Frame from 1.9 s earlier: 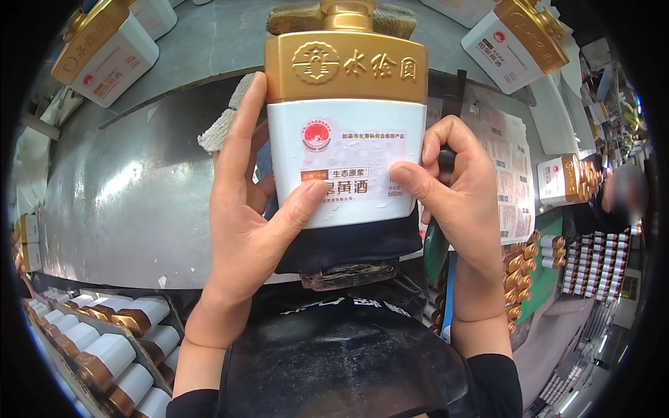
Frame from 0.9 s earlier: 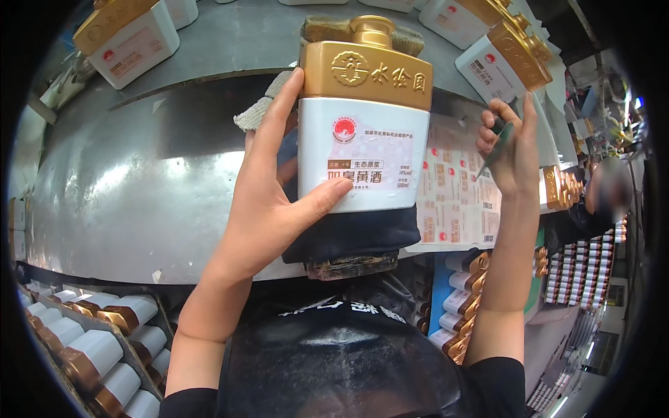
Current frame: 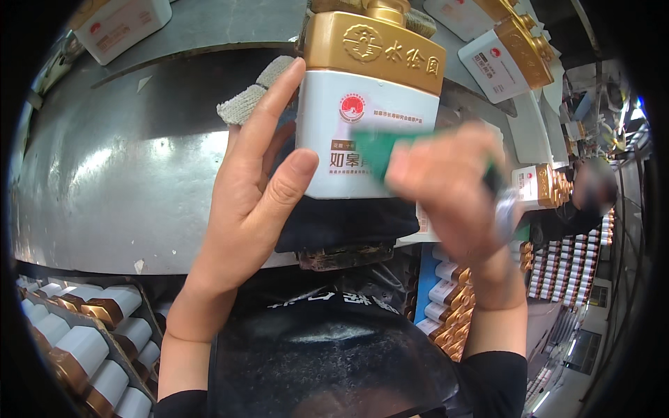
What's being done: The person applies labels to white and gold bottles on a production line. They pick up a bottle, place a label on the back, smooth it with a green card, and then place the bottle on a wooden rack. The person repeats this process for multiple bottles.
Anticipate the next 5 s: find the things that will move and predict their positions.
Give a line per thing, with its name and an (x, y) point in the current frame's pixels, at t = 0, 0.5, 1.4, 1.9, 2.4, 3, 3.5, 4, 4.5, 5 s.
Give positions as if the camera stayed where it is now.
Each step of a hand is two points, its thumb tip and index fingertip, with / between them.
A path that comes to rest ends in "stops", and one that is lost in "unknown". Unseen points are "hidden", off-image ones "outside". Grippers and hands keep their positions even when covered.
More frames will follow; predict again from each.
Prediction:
green scraper card with metal strip: (389, 153) (423, 213) (371, 69) (375, 273) (464, 258) (470, 234) (467, 254) (473, 256) (512, 171) (471, 77)
small clear neck label: hidden hidden hidden hidden (456, 212) (453, 223) (455, 224) (451, 235) (483, 70) (391, 28)
left hand: (313, 152)/(295, 71) (340, 174)/(290, 69) (261, 142)/(258, 82) (220, 125)/(222, 86) (188, 97)/(188, 59) (186, 75)/(183, 32) (190, 87)/(185, 40) (186, 94)/(185, 44) (306, 23)/outside (389, 16)/(355, 13)
right hand: (406, 195)/(398, 191) (437, 215)/(434, 204) (367, 142)/(364, 114) (359, 306)/(353, 293) (464, 227)/(462, 214) (452, 236)/(459, 217) (453, 237)/(465, 219) (457, 243)/(460, 234) (495, 124)/(491, 78) (448, 62)/(415, 18)

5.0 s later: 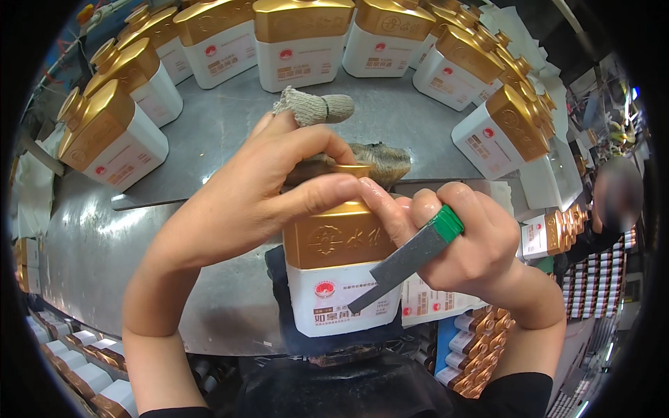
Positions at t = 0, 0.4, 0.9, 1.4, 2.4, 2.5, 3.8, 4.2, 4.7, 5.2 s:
green scraper card with metal strip: (439, 228) (450, 241) (437, 212) (437, 212) (439, 202) (440, 203) (476, 231) (491, 286) (499, 297) (509, 303)
left hand: (352, 190)/(329, 162) (341, 198)/(325, 169) (341, 209)/(328, 175) (343, 206)/(328, 180) (334, 201)/(337, 179) (333, 202)/(336, 179) (272, 192)/(297, 141) (363, 257)/(371, 197) (296, 224)/(304, 182) (365, 153)/(339, 143)
right hand: (421, 205)/(383, 173) (419, 193)/(397, 162) (366, 199)/(371, 158) (366, 199)/(373, 161) (371, 192)/(372, 162) (372, 191)/(373, 161) (419, 186)/(412, 160) (464, 240)/(456, 226) (483, 256)/(478, 247) (501, 268)/(498, 263)

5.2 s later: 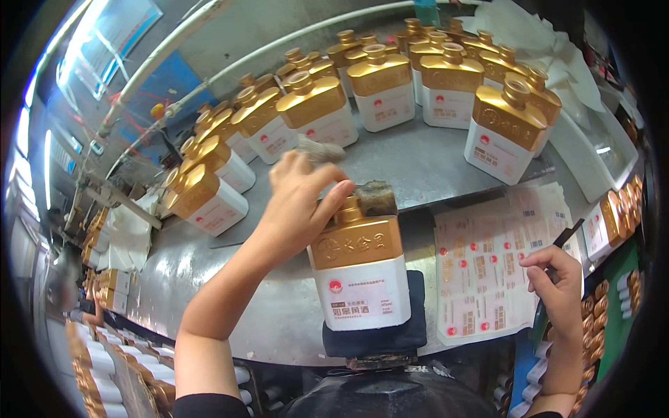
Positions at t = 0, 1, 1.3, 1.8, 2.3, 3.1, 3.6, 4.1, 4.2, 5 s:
white and gold bottle: (359, 266) (268, 147) (267, 158) stops
white and gold bottle: hidden hidden hidden hidden hidden (348, 278) (327, 270) (322, 283) (329, 283) (356, 274)
green scraper card with metal strip: (542, 308) (573, 306) (568, 222) hidden hidden (569, 354) (566, 281) (550, 212) (551, 208) (487, 339)
clear label with barcode and text: hidden hidden hidden hidden hidden (552, 211) (552, 211) (522, 201) (525, 196) (389, 332)
left hand: (353, 191)/(345, 188) (261, 115)/(253, 115) (112, 216)/(105, 201) unknown
right hand: (527, 270)/(523, 266) (569, 261)/(566, 264) (528, 252)/(522, 248) (341, 339)/(322, 323) (321, 399)/(304, 384) (585, 306)/(579, 305) (559, 240)/(557, 227) (531, 196)/(531, 184) (531, 192)/(532, 184) (441, 313)/(432, 294)

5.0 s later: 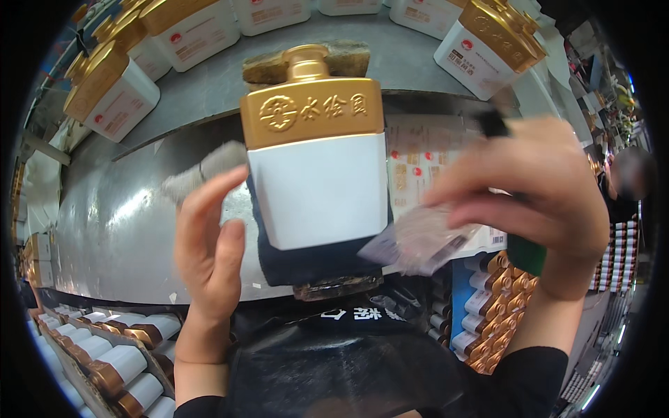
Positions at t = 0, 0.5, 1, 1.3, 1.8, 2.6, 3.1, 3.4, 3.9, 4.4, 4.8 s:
green scraper card with metal strip: (526, 249) (422, 200) (412, 250) (428, 237) (412, 237) (412, 242) (412, 239) (412, 237) (415, 232) (336, 162) (364, 216)
clear label with barcode and text: (413, 240) (336, 197) (321, 197) (327, 193) stops
left hand: (241, 224)/(240, 176) (300, 195)/(234, 111) (314, 207)/(245, 110) (304, 176)/(240, 93) (313, 187)/(247, 100) (306, 197)/(244, 107) (296, 193)/(243, 106) (297, 182)/(242, 104) (297, 192)/(239, 111) (319, 229)/(248, 129) (305, 232)/(256, 139)
right hand: (453, 215)/(445, 186) (328, 159)/(325, 136) (367, 167)/(377, 167) (384, 161)/(399, 117) (360, 183)/(386, 107) (361, 197)/(388, 108) (363, 188)/(388, 109) (365, 178)/(389, 110) (382, 149)/(387, 108) (351, 167)/(325, 128) (384, 238)/(362, 233)

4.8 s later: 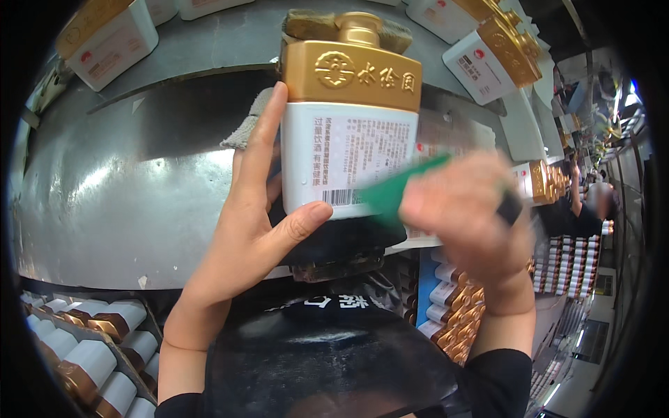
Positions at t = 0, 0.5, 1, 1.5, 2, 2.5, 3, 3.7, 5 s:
green scraper card with metal strip: (397, 190) (441, 97) (358, 254) (337, 110) (393, 218) (336, 244) (390, 100) (454, 180) (449, 275)
left hand: (328, 203)/(278, 98) (330, 204)/(271, 99) (267, 176)/(234, 108) (252, 186)/(245, 132) (231, 198)/(218, 133) (228, 203)/(223, 143) (226, 196)/(223, 143) (323, 215)/(236, 117) (162, 200)/(164, 164)
right hand: (410, 214)/(402, 205) (432, 130)/(432, 102) (377, 236)/(367, 230) (329, 203)/(311, 184) (416, 207)/(418, 197) (351, 217)/(340, 204) (395, 139)/(397, 127) (458, 187)/(448, 157) (448, 251)/(448, 246)

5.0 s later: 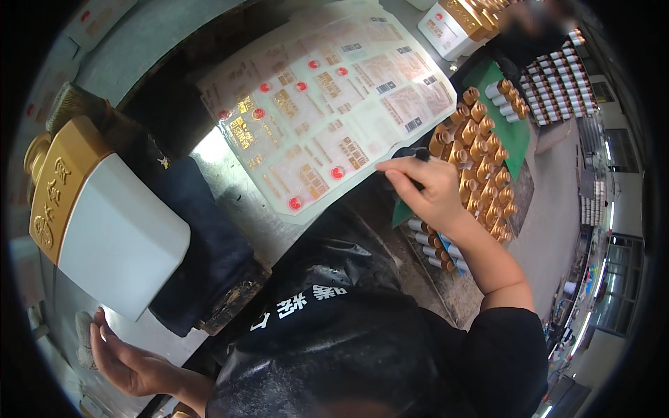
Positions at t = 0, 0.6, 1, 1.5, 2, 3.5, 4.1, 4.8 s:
green scraper card with metal strip: (403, 207) (412, 185) (411, 163) (309, 226) (223, 295) (236, 259) (282, 360) (276, 369)
clear label with red logo: (343, 153) (360, 157) (359, 158) (171, 117) (113, 263) (133, 245) (117, 253) (118, 246)
left hand: (107, 338)/(90, 319) (94, 345)/(76, 329) (104, 341)/(80, 328) (182, 315)/(178, 295) (102, 288)/(54, 243) (119, 283)/(57, 234) (117, 281)/(62, 240) (121, 268)/(111, 225)
right hand: (385, 177)/(381, 171) (383, 183)/(378, 149) (381, 170)/(373, 164) (257, 163)/(217, 142) (180, 233)/(130, 206) (171, 239)/(150, 127) (232, 305)/(202, 302) (221, 313)/(194, 306)

